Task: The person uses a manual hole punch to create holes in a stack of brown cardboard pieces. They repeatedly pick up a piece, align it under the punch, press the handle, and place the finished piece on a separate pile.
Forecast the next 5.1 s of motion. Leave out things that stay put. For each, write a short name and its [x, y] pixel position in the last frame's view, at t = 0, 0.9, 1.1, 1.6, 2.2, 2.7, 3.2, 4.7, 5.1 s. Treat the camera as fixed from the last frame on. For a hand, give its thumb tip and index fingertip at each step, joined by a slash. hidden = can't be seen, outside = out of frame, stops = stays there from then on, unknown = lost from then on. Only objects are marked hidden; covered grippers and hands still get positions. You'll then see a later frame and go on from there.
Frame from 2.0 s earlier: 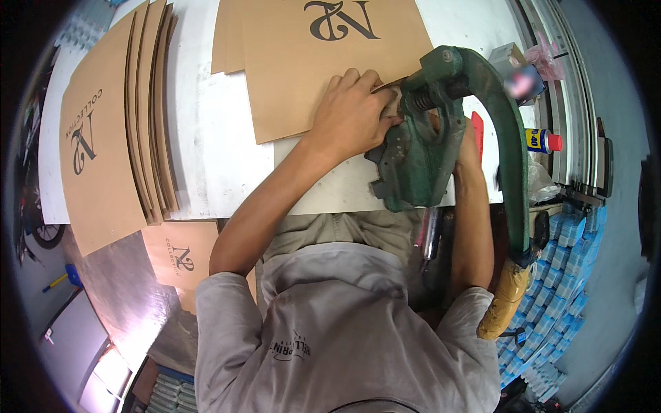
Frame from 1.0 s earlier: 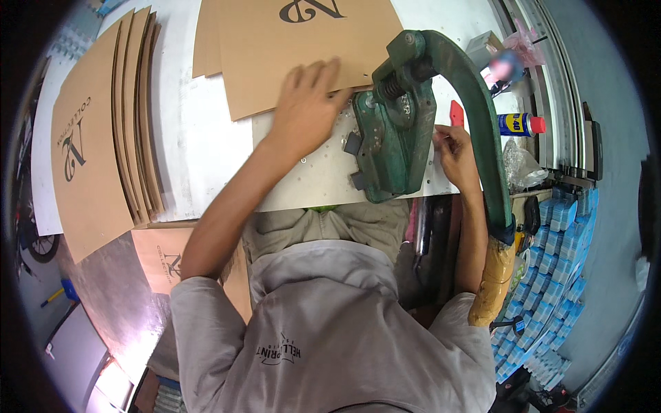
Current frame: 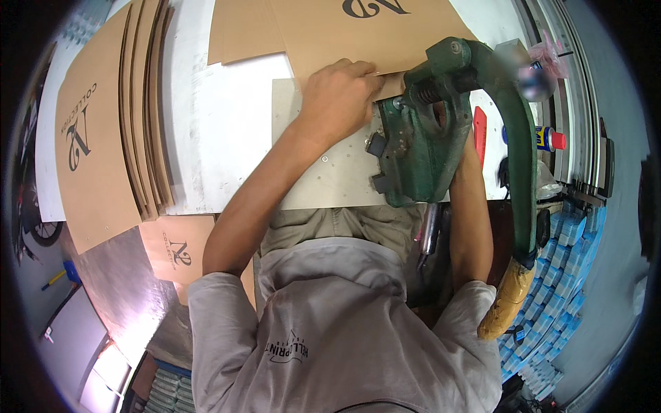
brown paper bag with logo: [370, 29] [378, 33] [414, 14] [59, 127] [95, 145] [99, 149] [88, 139] [91, 131] [91, 131]
brown paper bag with logo: [248, 28] [248, 28] [248, 28] [248, 28] [248, 28] [248, 28] [248, 28] [328, 3] [340, 22]
left hand: [361, 91]/[373, 78] [385, 100]/[386, 90] [337, 43]/[342, 38] [73, 231]/[75, 217] [104, 231]/[119, 224] [109, 233]/[118, 230] [102, 236]/[109, 235] [350, 64]/[367, 55] [382, 105]/[385, 77]
right hand: [433, 92]/[423, 90] [518, 266]/[532, 159] [495, 162]/[497, 140] [457, 154]/[457, 147] [467, 137]/[462, 131] [465, 135]/[462, 125] [423, 112]/[421, 102] [431, 83]/[423, 74] [439, 91]/[429, 91]

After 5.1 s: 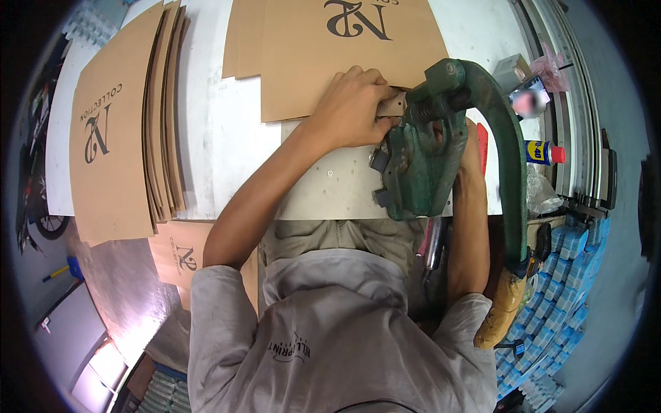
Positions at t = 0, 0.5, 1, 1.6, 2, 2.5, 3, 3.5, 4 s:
brown paper bag with logo: [349, 41] [341, 60] [338, 54] [350, 47] [365, 46] [396, 53] [386, 53] [249, 31] [315, 38]
left hand: [387, 123]/[391, 95] [397, 129]/[393, 110] [374, 112]/[391, 99] [310, 108]/[344, 85] [338, 102]/[359, 88] [403, 132]/[401, 114] [385, 116]/[390, 100] [323, 59]/[325, 60] [340, 92]/[340, 73]
right hand: [442, 109]/[433, 110] [535, 163]/[530, 140] [548, 205]/[544, 170] [435, 139]/[436, 132] [422, 120]/[417, 114] [486, 137]/[477, 133] [528, 337]/[538, 250] [460, 150]/[461, 147] [415, 134]/[411, 119]

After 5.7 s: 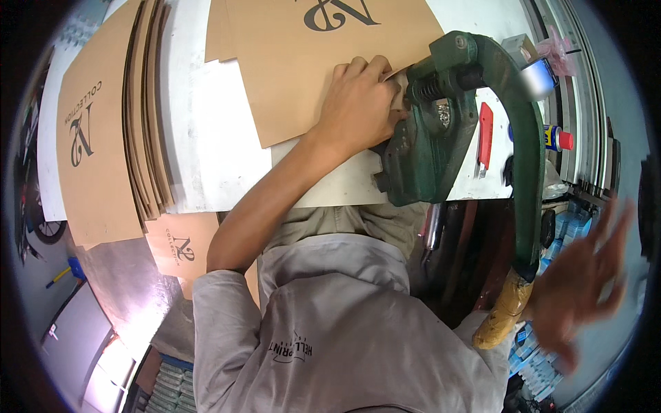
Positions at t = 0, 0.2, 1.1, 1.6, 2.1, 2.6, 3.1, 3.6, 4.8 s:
brown paper bag with logo: [325, 46] [334, 42] [340, 19] [376, 18] [388, 34] outside [85, 128] [99, 123] [99, 123]
brown paper bag with logo: [224, 31] [224, 31] [224, 31] [224, 31] [224, 31] [224, 31] [224, 31] [224, 31] [333, 32]
green hand press with taped lever: [528, 165] [490, 157] [526, 166] stops
left hand: [400, 111]/[395, 93] [397, 112]/[396, 93] [313, 85]/[348, 62] [376, 91]/[387, 76] [396, 108]/[393, 93] [316, 23]/[318, 17] [91, 241]/[97, 234] [195, 164]/[166, 165] [398, 108]/[396, 84]
right hand: [577, 269]/[590, 206] [452, 314]/[482, 232] [418, 116]/[421, 97] [435, 90]/[428, 84] [519, 219]/[517, 179] [518, 125]/[512, 111] [458, 106]/[457, 97] [425, 103]/[418, 91] [498, 119]/[497, 110]

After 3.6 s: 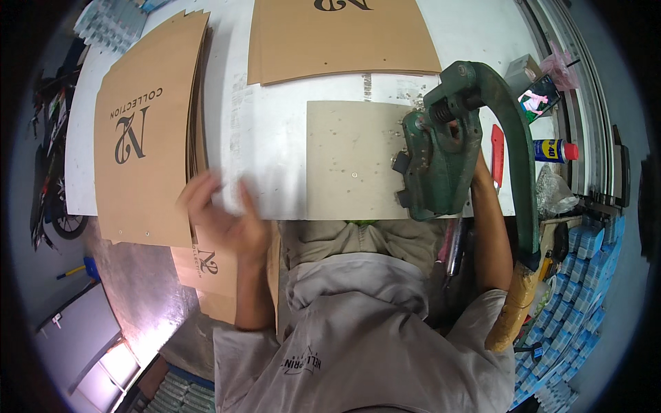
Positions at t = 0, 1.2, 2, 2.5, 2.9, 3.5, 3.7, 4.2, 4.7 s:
brown paper bag with logo: [343, 29] [356, 67] [365, 54] [359, 51] [383, 49] [400, 61] [409, 65] [318, 27] [318, 47]
green hand press with taped lever: [522, 173] [522, 173] [522, 173] [522, 173] [522, 173] [522, 173] [493, 158] [528, 169] [528, 169]
left hand: [236, 177]/[210, 174] [415, 135]/[412, 112] [379, 119]/[392, 101] [331, 102]/[360, 83] [378, 108]/[391, 95] [416, 133]/[414, 115] [419, 132]/[418, 114] [330, 34]/[332, 31] [370, 104]/[357, 101]
right hand: [439, 129]/[433, 119] [504, 135]/[503, 129] [483, 151]/[485, 143] [433, 134]/[433, 119] [451, 117]/[445, 114] [580, 213]/[584, 164] [442, 253]/[450, 192] [482, 152]/[482, 142] [439, 131]/[442, 116]

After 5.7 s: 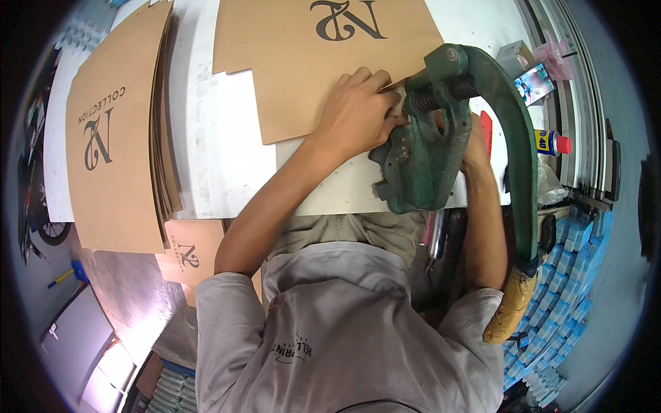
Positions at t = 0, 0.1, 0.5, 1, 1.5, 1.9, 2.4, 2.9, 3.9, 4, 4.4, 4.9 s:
brown paper bag with logo: [336, 50] [334, 51] [341, 55] [331, 32] [331, 29] [357, 31] [386, 44] [374, 41] [96, 140] [98, 135] stops
brown paper bag with logo: [236, 37] [236, 37] [236, 37] [236, 37] [236, 37] [236, 37] [236, 37] [236, 37] [236, 37] [236, 37] outside [312, 8]
green hand press with taped lever: [523, 167] [523, 167] [494, 157] [517, 168] [517, 168] [517, 168] [517, 168] [506, 164] [517, 159] stops
left hand: [396, 120]/[394, 101] [402, 121]/[400, 104] [387, 120]/[392, 99] [323, 101]/[329, 74] [311, 89]/[335, 66] [335, 96]/[358, 73] [395, 121]/[392, 101] [383, 108]/[387, 92] [101, 243]/[106, 245] [109, 222]/[113, 224] [329, 49]/[323, 31] [336, 55]/[334, 26]
right hand: [435, 112]/[432, 103] [474, 122]/[475, 109] [422, 281]/[452, 189] [459, 141]/[459, 137] [430, 121]/[430, 109] [434, 97]/[424, 89] [490, 121]/[479, 111] [522, 299]/[515, 181] [459, 126]/[460, 111] [443, 117]/[442, 99] [415, 116]/[412, 98] [434, 107]/[436, 100]

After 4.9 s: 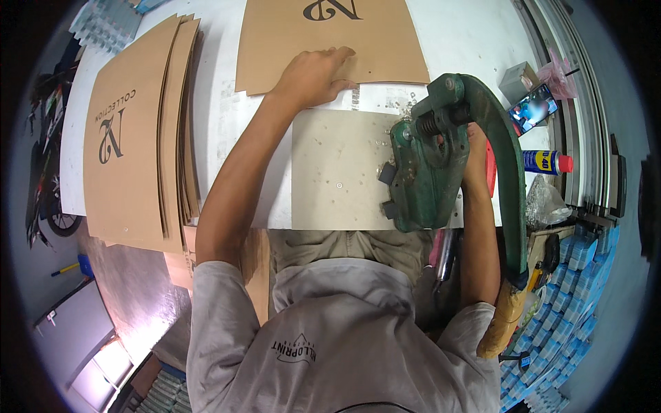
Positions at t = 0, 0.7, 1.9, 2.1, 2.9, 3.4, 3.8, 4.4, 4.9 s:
brown paper bag with logo: [330, 33] [349, 71] [345, 66] [349, 58] [391, 65] [401, 76] [361, 38] [317, 62] [334, 58]
green hand press with taped lever: [509, 181] [509, 181] [509, 181] [509, 181] [509, 181] [482, 174] [516, 184] stops
left hand: [352, 79]/[350, 51] [399, 141]/[401, 123] [337, 130]/[347, 106] [336, 114]/[355, 92] [399, 142]/[398, 122] [407, 143]/[405, 124] [343, 71]/[347, 63] [355, 129]/[350, 121] [343, 104]/[360, 95]
right hand: [443, 131]/[445, 124] [436, 136]/[431, 130] [464, 180]/[467, 175] [445, 148]/[447, 139] [444, 126]/[437, 127] [433, 291]/[442, 222] [512, 157]/[510, 141] [427, 145]/[430, 130] [440, 112]/[426, 107]

